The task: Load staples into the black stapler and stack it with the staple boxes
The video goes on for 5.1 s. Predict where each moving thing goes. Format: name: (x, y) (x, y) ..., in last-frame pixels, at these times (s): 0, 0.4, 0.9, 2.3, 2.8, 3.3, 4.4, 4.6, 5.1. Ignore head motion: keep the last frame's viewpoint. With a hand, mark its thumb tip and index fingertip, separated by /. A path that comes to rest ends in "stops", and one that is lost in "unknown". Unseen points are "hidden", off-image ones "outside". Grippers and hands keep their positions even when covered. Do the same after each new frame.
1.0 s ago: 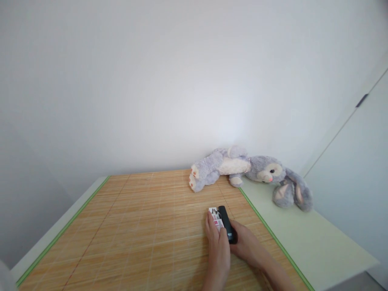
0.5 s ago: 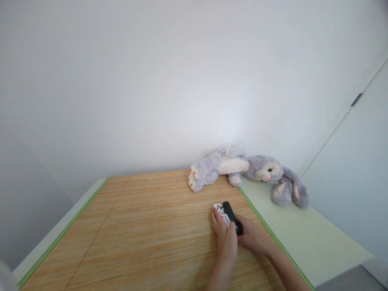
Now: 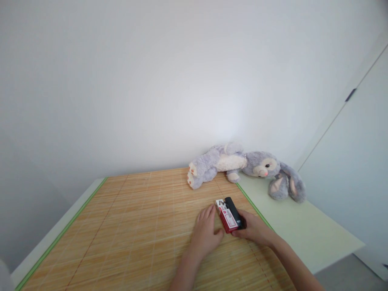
left hand: (220, 231)/(218, 207) (222, 231)/(221, 208) (156, 251)/(154, 230) (170, 246)/(169, 225) (169, 247)/(168, 224) (171, 246)/(167, 225) (168, 244)/(167, 224) (168, 245)/(167, 224) unknown
right hand: (236, 233)/(229, 214) (234, 233)/(229, 215) (226, 256)/(224, 250) (185, 242)/(187, 220) unknown

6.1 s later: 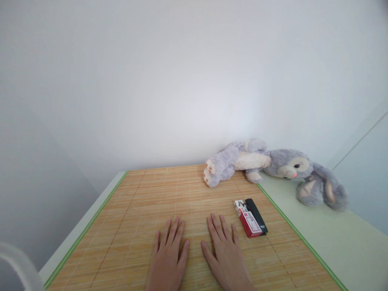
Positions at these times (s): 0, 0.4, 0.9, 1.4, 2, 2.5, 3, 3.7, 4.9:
black stapler: (256, 216) (256, 216) (256, 216) (256, 216) (252, 215) (199, 224) (218, 219) (217, 219) (194, 225)
red-bordered staple box: (252, 222) (252, 222) (252, 222) (252, 222) (249, 222) (191, 236) (172, 237) (165, 222) (166, 214)
red-bordered staple box: hidden hidden hidden hidden hidden hidden (177, 240) hidden (148, 245)
small white box with black picture: (240, 206) (240, 206) (240, 206) (240, 206) (239, 205) (190, 216) (197, 204) stops
right hand: (205, 242)/(208, 218) (205, 242)/(208, 218) (204, 241)/(208, 218) (205, 243)/(207, 218) (251, 208)/(250, 200) (198, 225)/(201, 210) (220, 217)/(222, 205) (218, 217)/(221, 207) (197, 224)/(193, 215)

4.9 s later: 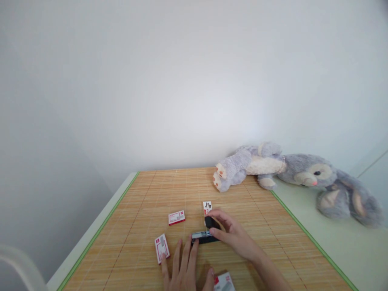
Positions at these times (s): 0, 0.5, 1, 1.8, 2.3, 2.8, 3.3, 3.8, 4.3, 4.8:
black stapler: (207, 231) (220, 231) stops
white, grey and red staple box: (223, 283) (223, 283) (218, 267) (214, 260) (213, 260) (202, 261) (203, 261) (199, 261) (199, 261) (213, 257)
right hand: (210, 231)/(205, 220) (249, 235)/(245, 223) (230, 262)/(230, 274) (228, 247)/(232, 261) (226, 248)/(231, 262) (204, 238)/(201, 235) (202, 241)/(199, 243) (208, 257)/(204, 262) (205, 259)/(201, 262) (226, 269)/(221, 254)

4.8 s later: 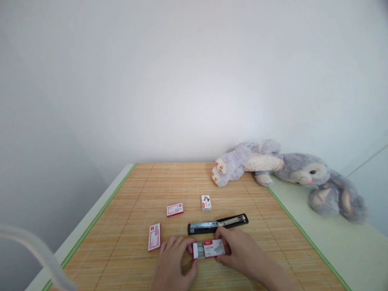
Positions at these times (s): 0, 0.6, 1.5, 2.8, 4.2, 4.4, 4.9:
black stapler: (218, 224) (218, 224) (208, 226) (229, 212) (200, 235) (190, 236) (161, 234)
red-bordered staple box: (175, 209) (175, 209) (175, 209) (181, 214) (175, 215) (174, 215) (147, 219)
white, grey and red staple box: (210, 248) (205, 250) (185, 242) (174, 235) (178, 236) (178, 235) (150, 238)
small white box with black picture: (206, 202) (206, 202) (206, 202) (206, 202) (184, 218) (182, 217) (156, 219)
left hand: (192, 262)/(198, 246) (206, 260)/(201, 230) (187, 243)/(181, 238) (174, 235)/(179, 215) (179, 233)/(176, 218) (176, 234)/(174, 220) (149, 234)/(148, 225)
right hand: (223, 260)/(218, 245) (240, 229)/(235, 217) (206, 231)/(208, 225) (218, 208)/(215, 191) (204, 262)/(199, 241) (200, 262)/(193, 247) (165, 261)/(164, 233)

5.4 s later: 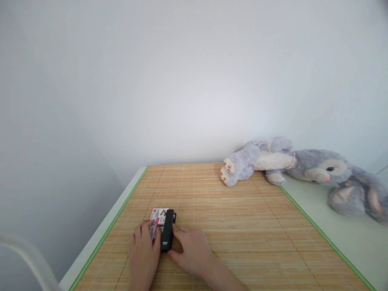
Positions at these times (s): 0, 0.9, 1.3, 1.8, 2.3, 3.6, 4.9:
left hand: (157, 229)/(155, 223) (198, 245)/(202, 231) (217, 241)/(214, 220) (218, 242)/(211, 219) (219, 242)/(210, 219) (214, 240)/(209, 218) (214, 240)/(208, 219)
right hand: (171, 254)/(170, 228) (214, 243)/(210, 216) (224, 241)/(225, 218) (225, 241)/(227, 218) unknown

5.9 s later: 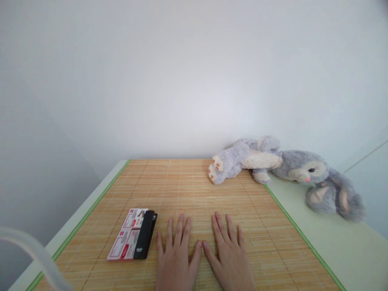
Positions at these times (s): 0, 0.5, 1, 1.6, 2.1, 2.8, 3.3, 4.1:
black stapler: (145, 234) (145, 234) (145, 234) (145, 234) (145, 234) (145, 234) (145, 234) (189, 222)
left hand: (195, 242)/(190, 219) (195, 242)/(191, 219) (196, 243)/(190, 220) (196, 242)/(190, 219) (196, 243)/(190, 219) (196, 243)/(191, 221) (200, 264)/(202, 238) (194, 254)/(190, 229)

